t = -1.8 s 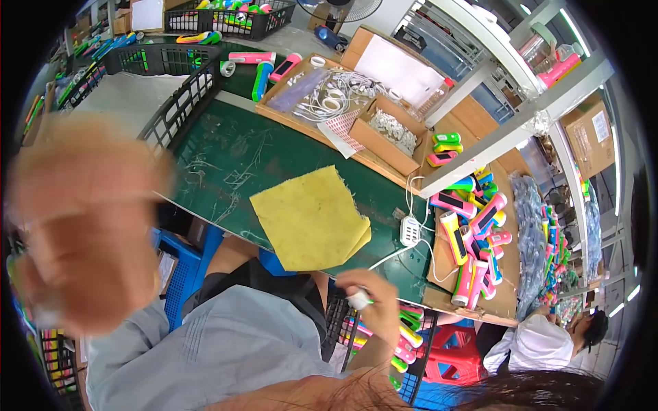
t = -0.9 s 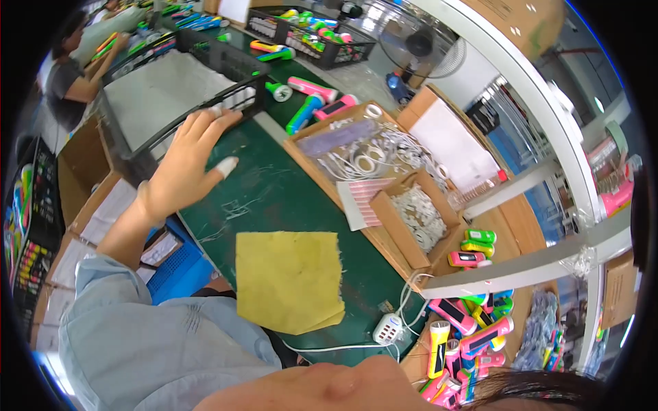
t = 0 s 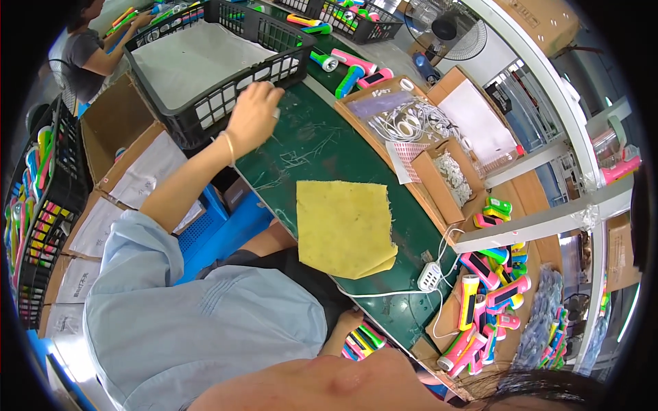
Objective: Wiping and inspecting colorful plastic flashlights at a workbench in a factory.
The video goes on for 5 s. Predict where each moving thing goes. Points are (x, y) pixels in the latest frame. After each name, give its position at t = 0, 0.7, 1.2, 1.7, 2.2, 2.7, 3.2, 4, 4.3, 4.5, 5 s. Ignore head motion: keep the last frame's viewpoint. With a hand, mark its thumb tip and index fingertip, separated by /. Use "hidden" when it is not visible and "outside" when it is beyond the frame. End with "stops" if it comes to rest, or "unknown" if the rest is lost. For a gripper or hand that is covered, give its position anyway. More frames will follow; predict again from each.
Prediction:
blue and green flashlight: (349, 81) (378, 123) (336, 287) (348, 245) (390, 230) (351, 231) (361, 210) (368, 222) (360, 220) (365, 237) (342, 221)
white charging cable: (380, 295) (380, 295) (380, 295) (450, 307) (437, 313) (407, 290) (434, 293) (409, 282) (398, 286) (404, 286) (432, 258)
left hand: (272, 107)/(278, 90) (361, 133)/(362, 140) (348, 289)/(361, 275) (367, 234)/(368, 236) (408, 217)/(402, 224) (372, 203)/(373, 222) (373, 221)/(369, 174) (378, 213)/(384, 215) (360, 189)/(381, 208) (366, 229)/(381, 222) (363, 219)/(358, 215)
right hand: (350, 305)/(353, 308) (332, 316)/(326, 302) (332, 291)/(344, 284) (466, 338)/(470, 324) (438, 338)/(429, 328) (373, 250)/(371, 235) (408, 274)/(409, 263) (343, 287)/(348, 276) (322, 294)/(330, 285) (341, 260)/(359, 257) (365, 260)/(357, 260)

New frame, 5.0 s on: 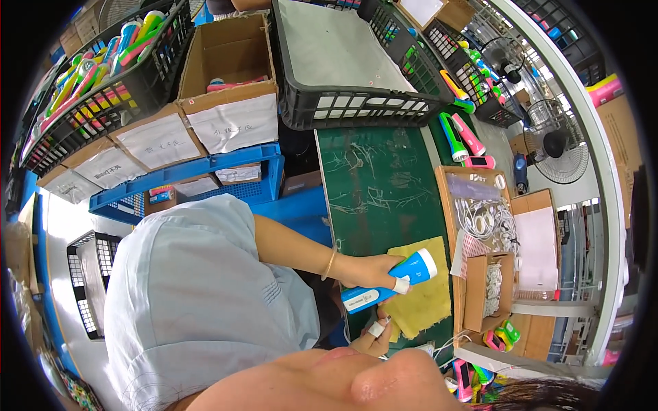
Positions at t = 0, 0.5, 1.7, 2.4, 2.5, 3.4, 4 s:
blue and green flashlight: (391, 282) (388, 277) (403, 259) (307, 246) (300, 250) (311, 264) (297, 267)
white charging cable: (437, 351) (433, 361) (415, 371) hidden hidden (344, 355) (337, 327)
left hand: (410, 291)/(405, 283) (410, 289)/(410, 276) (411, 278)/(416, 241) (325, 192)/(335, 229) (316, 194)/(327, 232) (315, 268)/(327, 252) (303, 249)/(317, 247)
right hand: (384, 321)/(376, 316) (399, 328)/(383, 328) (402, 346)/(401, 342) (317, 263)/(321, 250) (312, 262)/(316, 245) (304, 276)/(319, 273) (284, 278)/(292, 275)

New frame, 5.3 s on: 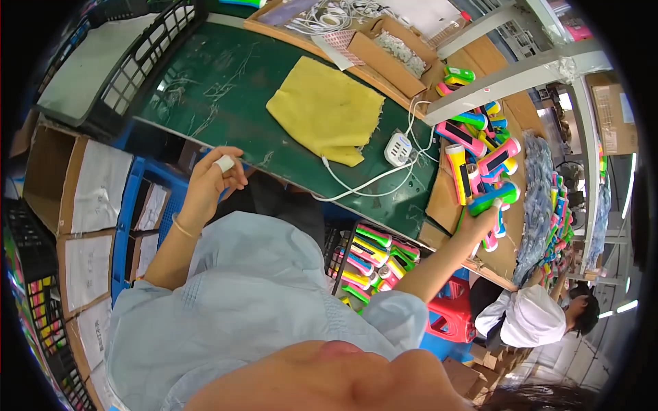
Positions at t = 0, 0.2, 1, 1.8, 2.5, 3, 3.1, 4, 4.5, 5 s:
blue and green flashlight: (243, 2) (243, 2) outside (275, 156) (312, 144) (319, 129) (315, 130) (183, 136) (225, 43) (226, 41)
white charging cable: (355, 191) (355, 191) (381, 193) (339, 193) (371, 190) (408, 125) (393, 124) (268, 134) (222, 143) (238, 140)
left hand: (228, 157)/(242, 152) (238, 142)/(247, 138) outside (294, 140)/(293, 133) (333, 135)/(333, 134) (338, 113)/(333, 115) (333, 111)/(330, 115) (152, 240)/(158, 228) (168, 285)/(166, 284) (196, 277)/(199, 276)
right hand: (494, 198)/(482, 192) (513, 191)/(514, 197) (307, 172)/(307, 164) (276, 184)/(272, 179) (306, 176)/(301, 173) (317, 151)/(312, 144) (316, 152)/(310, 146) (203, 134)/(206, 153) (231, 41)/(233, 52) (234, 46)/(240, 52)

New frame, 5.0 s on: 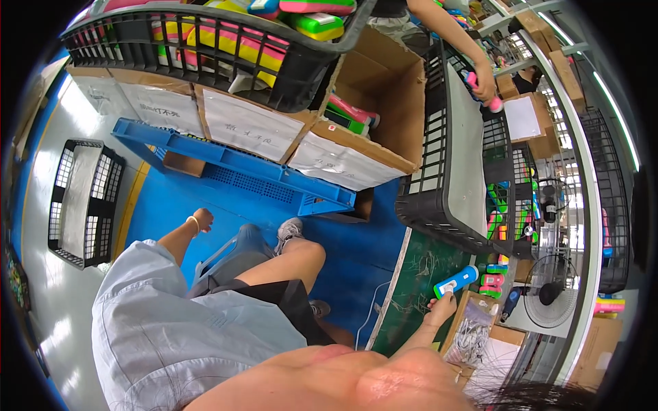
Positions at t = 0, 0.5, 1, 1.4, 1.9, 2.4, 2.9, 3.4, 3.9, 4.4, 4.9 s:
blue and green flashlight: (455, 283) (455, 283) (455, 281) (459, 306) (428, 362) (442, 383) (404, 383) (396, 384) (402, 387) (414, 394) (414, 384)
white charging cable: (372, 306) (372, 310) (371, 315) (362, 343) outside outside outside outside outside outside outside
left hand: (211, 223)/(212, 226) (212, 231)/(211, 230) (216, 232)/(216, 231) (261, 230)/(266, 225) (429, 368)/(438, 348) (453, 386)/(444, 384) (417, 389)/(408, 389) (412, 389)/(405, 388) (419, 390)/(409, 390) (438, 388)/(424, 400) (434, 386)/(421, 390)
right hand: (450, 289)/(444, 290) (450, 288)/(442, 289) (449, 283)/(444, 287) (460, 310)/(449, 308) (410, 381)/(403, 362) (360, 390)/(374, 389) (359, 394)/(365, 394) (371, 401)/(370, 395) (384, 401)/(387, 401) (362, 398)/(378, 398) (391, 378)/(397, 390)

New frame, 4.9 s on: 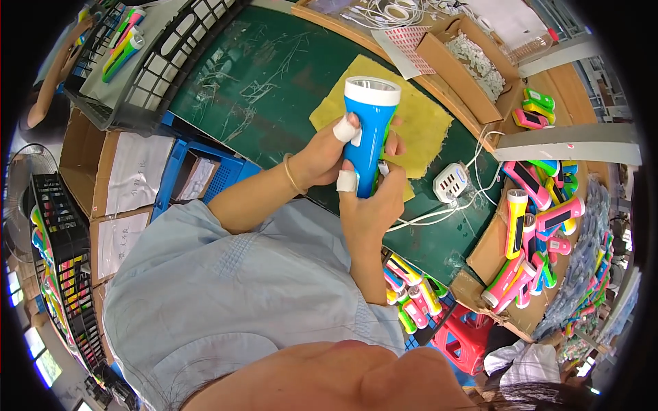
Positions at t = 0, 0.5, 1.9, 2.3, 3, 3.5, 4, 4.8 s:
blue and green flashlight: (367, 136) (365, 147) (380, 136) (378, 139) (360, 134) (449, 165) hidden hidden
pink and green flashlight: outside outside outside outside outside outside outside (359, 158)
white charging cable: (424, 222) (441, 222) (440, 209) (436, 212) (434, 216) (474, 191) (444, 226) (430, 211)
left hand: (355, 112)/(398, 122) (386, 152)/(382, 135) (396, 127)/(400, 113) (368, 76)/(393, 100) (331, 71)/(383, 100) (401, 79)/(417, 94) outside (382, 148)/(387, 135)
right hand: (341, 167)/(379, 160) (401, 182)/(388, 189) (381, 163)/(369, 157) (373, 155)/(379, 145) (369, 152)/(387, 145) (453, 182)/(431, 176) (566, 238)/(568, 240) (360, 179)/(374, 159)

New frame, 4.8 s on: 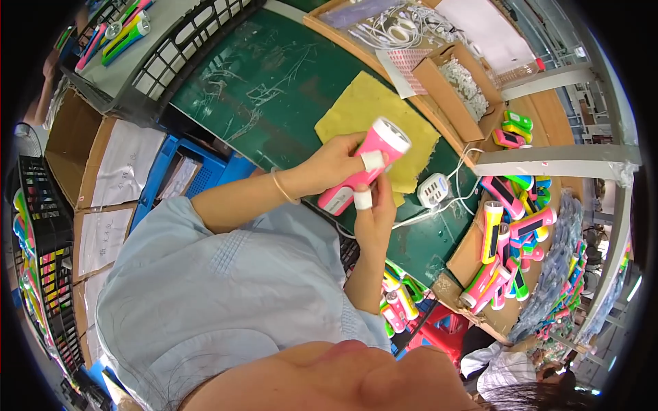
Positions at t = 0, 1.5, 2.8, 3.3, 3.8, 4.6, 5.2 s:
pink and green flashlight: (364, 166) (370, 133) (339, 135) (312, 136) (281, 139) (297, 148) (316, 144)
left hand: (382, 159)/(384, 148) (400, 133)/(394, 139) (342, 99)/(372, 116) (346, 108)/(364, 122) (345, 121)/(347, 121) (355, 145)/(348, 121) (336, 164)/(342, 120)
right hand: (359, 186)/(370, 168) (390, 158)/(393, 153) (356, 168)/(362, 147) (389, 172)/(390, 158) (375, 172)/(372, 171) (382, 168)/(375, 181) (362, 157)/(358, 168)

